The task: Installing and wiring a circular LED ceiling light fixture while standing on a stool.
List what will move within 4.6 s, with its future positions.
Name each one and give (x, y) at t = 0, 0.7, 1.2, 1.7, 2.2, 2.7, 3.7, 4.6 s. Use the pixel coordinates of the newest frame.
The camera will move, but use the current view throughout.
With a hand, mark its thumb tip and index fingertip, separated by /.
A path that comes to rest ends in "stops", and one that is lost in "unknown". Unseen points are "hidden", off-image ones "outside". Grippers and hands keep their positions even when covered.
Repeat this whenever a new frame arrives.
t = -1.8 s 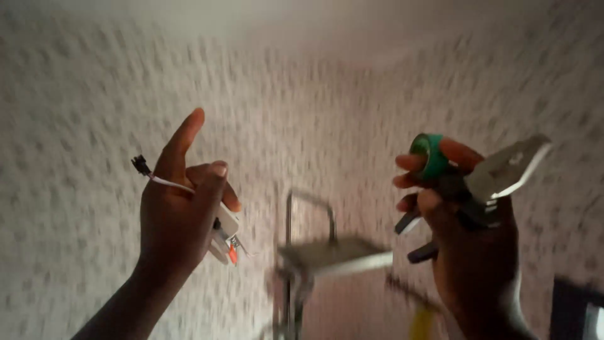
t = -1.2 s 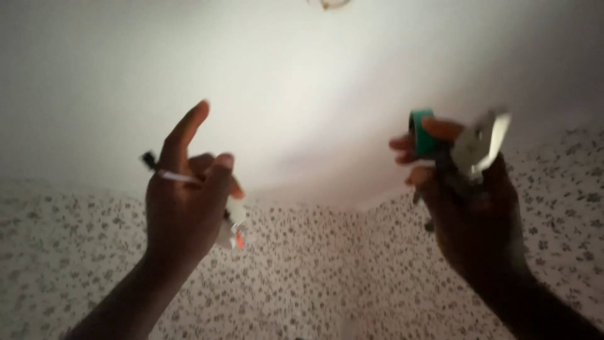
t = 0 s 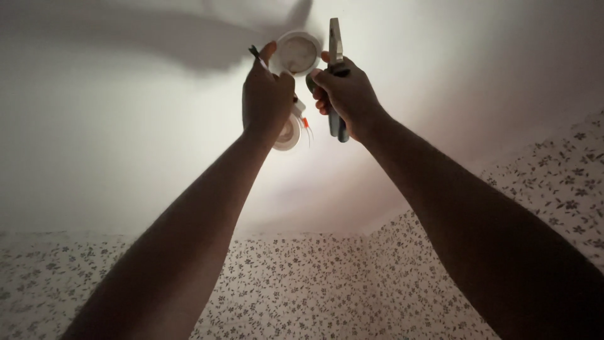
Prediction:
black-handled pliers: (337, 76) (331, 81) (329, 87) (329, 90) (330, 88) (323, 94) (363, 54) (311, 38)
green tape roll: (312, 82) (308, 82) (304, 93) (302, 93) (304, 95) (298, 91) (289, 91) (294, 84)
clean white LED downlight with driver: (287, 130) (283, 136) (267, 133) (262, 130) (262, 136) (266, 151) (286, 143) (280, 135)
left hand: (284, 75)/(269, 43) (286, 92)/(274, 45) (276, 86)/(272, 48) (270, 85)/(274, 42) (270, 94)/(268, 37) (295, 97)/(293, 95) (281, 95)/(278, 69) (291, 91)/(286, 53)
right hand: (314, 74)/(324, 57) (313, 73)/(319, 66) (314, 80)/(318, 68) (310, 84)/(324, 59) (309, 84)/(321, 60) (306, 88)/(306, 77) (347, 57)/(343, 49) (300, 64)/(313, 23)

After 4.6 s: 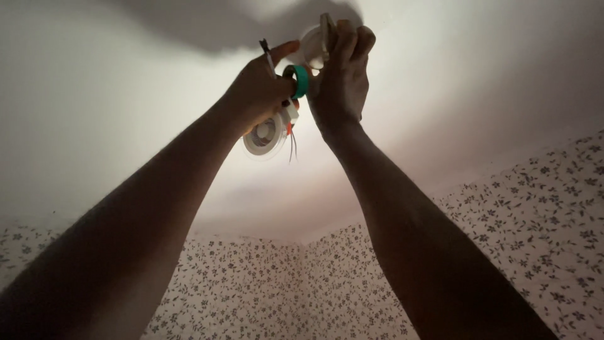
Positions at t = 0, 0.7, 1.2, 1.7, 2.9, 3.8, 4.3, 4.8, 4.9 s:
black-handled pliers: (328, 38) (332, 43) (332, 43) (340, 40) (337, 52) (352, 126) (354, 141) stops
green tape roll: (296, 81) (297, 77) (303, 78) (312, 87) (302, 96) (304, 119) (299, 124) (296, 140) (297, 141)
clean white LED downlight with driver: (266, 134) (267, 132) (275, 133) (280, 139) (266, 144) (275, 175) (275, 181) (271, 195) (272, 196)
dirty grey-backed downlight with orange clips: (316, 46) (319, 50) (321, 49) (327, 46) (319, 56) (339, 88) stops
left hand: (294, 88)/(295, 45) (299, 83)/(298, 47) (300, 82)/(301, 50) (307, 97)/(309, 45) (291, 104)/(306, 54) (296, 119)/(300, 116) (291, 126)/(296, 123) (287, 142)/(295, 135) (289, 144)/(297, 141)
right hand: (305, 62)/(340, 23) (300, 68)/(337, 21) (299, 64)/(343, 25) (317, 68)/(355, 22) (303, 78)/(341, 26) (328, 99)/(350, 86) (348, 97)/(357, 71) (347, 102)/(358, 72) (346, 101)/(356, 72)

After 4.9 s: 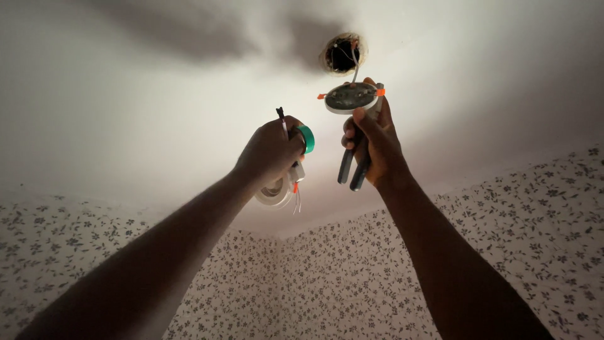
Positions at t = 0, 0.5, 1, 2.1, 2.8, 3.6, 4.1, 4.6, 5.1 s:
black-handled pliers: (360, 147) (359, 149) (366, 160) (365, 170) (364, 179) (367, 199) (380, 183) (374, 208) (352, 223)
green tape roll: (304, 140) (305, 145) (301, 151) (307, 147) (311, 157) (312, 171) (315, 163) (302, 170) (305, 186)
clean white LED downlight with driver: (275, 190) (276, 196) (272, 201) (278, 202) (282, 215) (288, 230) (295, 225) (281, 235) (280, 250)
dirty grey-backed downlight with orange clips: (351, 97) (342, 110) (345, 127) (342, 130) (372, 109) stops
left hand: (297, 142)/(303, 139) (300, 147)/(303, 141) (295, 153)/(300, 150) (302, 150)/(307, 145) (303, 157)/(308, 151) (310, 170)/(312, 176) (313, 167)/(320, 155) (297, 172)/(306, 166) (301, 189)/(310, 182)
right hand: (358, 108)/(366, 81) (344, 126)/(359, 93) (342, 147)/(360, 109) (340, 151)/(362, 113) (343, 152)/(360, 124) (361, 163)/(364, 152) (388, 133)/(390, 131) (379, 162)/(380, 154) (342, 201)/(340, 175)

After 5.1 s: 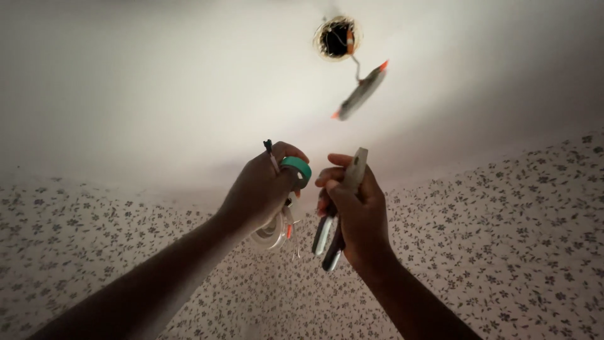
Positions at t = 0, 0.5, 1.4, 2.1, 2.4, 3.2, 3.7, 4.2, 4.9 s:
black-handled pliers: (342, 208) (328, 206) (344, 201) (402, 87) (378, 68) (349, 118) (361, 139) (371, 117) (377, 88)
green tape roll: (295, 171) (296, 177) (310, 177) (283, 175) (285, 177) (277, 184) (284, 185) (291, 190) (281, 191)
clean white LED downlight with driver: (270, 232) (268, 239) (265, 250) (243, 250) (243, 252) (232, 260) (238, 261) (244, 270) (235, 274)
dirty grey-backed downlight with orange clips: (361, 92) (361, 92) (361, 92) (361, 92) (359, 91) (318, 157) (341, 184) (348, 185) (366, 190)
left hand: (292, 173)/(301, 166) (296, 178)/(301, 178) (305, 178)/(307, 194) (274, 173)/(279, 188) (276, 175)/(279, 191) (268, 183)/(270, 201) (273, 183)/(277, 199) (281, 188)/(284, 201) (272, 187)/(274, 206)
right hand: (332, 186)/(331, 161) (302, 192)/(310, 169) (324, 179)/(328, 166) (391, 42)/(384, 46) (358, 46)/(356, 45) (327, 105)/(336, 101) (338, 128)/(344, 126) (340, 102)/(349, 100) (350, 77)/(364, 65)

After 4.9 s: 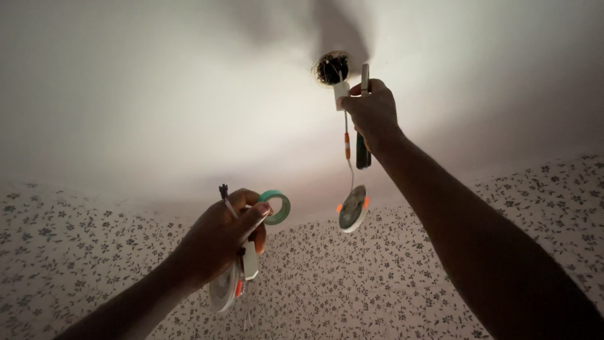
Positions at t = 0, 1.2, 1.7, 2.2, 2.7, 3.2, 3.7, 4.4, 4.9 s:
black-handled pliers: (364, 115) (360, 100) (388, 109) (384, 117) (350, 106) (355, 114) (388, 183) (380, 192) (385, 196)
green tape roll: (274, 207) (274, 227) (253, 236) (265, 233) (275, 227) (268, 240) (275, 243) (274, 256) (278, 263)
clean white LED downlight with driver: (226, 287) (224, 306) (202, 317) (217, 313) (227, 304) (221, 314) (232, 314) (233, 330) (240, 339)
dirty grey-backed downlight with orange clips: (353, 209) (343, 194) (414, 188) (385, 207) (333, 200) (379, 210) (389, 288) (384, 300) (385, 304)
left hand: (266, 203)/(266, 221) (266, 222)/(265, 240) (247, 231)/(248, 249) (257, 229)/(259, 245) (270, 221)/(269, 238) (263, 233)/(263, 251) (271, 237)/(270, 255) (267, 249)/(266, 265) (271, 256)/(276, 273)
right hand: (340, 104)/(353, 94) (336, 92)/(347, 82) (361, 98)/(367, 91) (355, 110)/(365, 102) (328, 98)/(338, 86) (339, 119)/(345, 114) (362, 167)/(367, 160) (359, 172)/(367, 169) (365, 174)/(367, 175)

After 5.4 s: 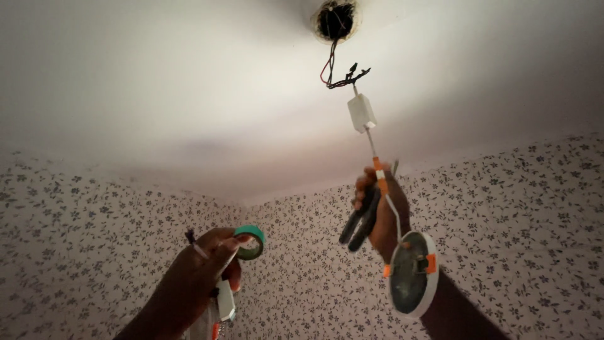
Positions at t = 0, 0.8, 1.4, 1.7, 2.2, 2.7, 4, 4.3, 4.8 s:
black-handled pliers: (366, 210) outside outside outside outside outside outside outside outside
green tape roll: (248, 243) outside outside outside outside outside outside outside outside
clean white LED downlight with driver: (210, 321) outside outside outside hidden hidden hidden hidden hidden
left hand: (238, 235)/(241, 250) outside outside outside outside outside outside outside outside
right hand: (384, 168)/(365, 175) outside outside outside outside outside outside outside outside

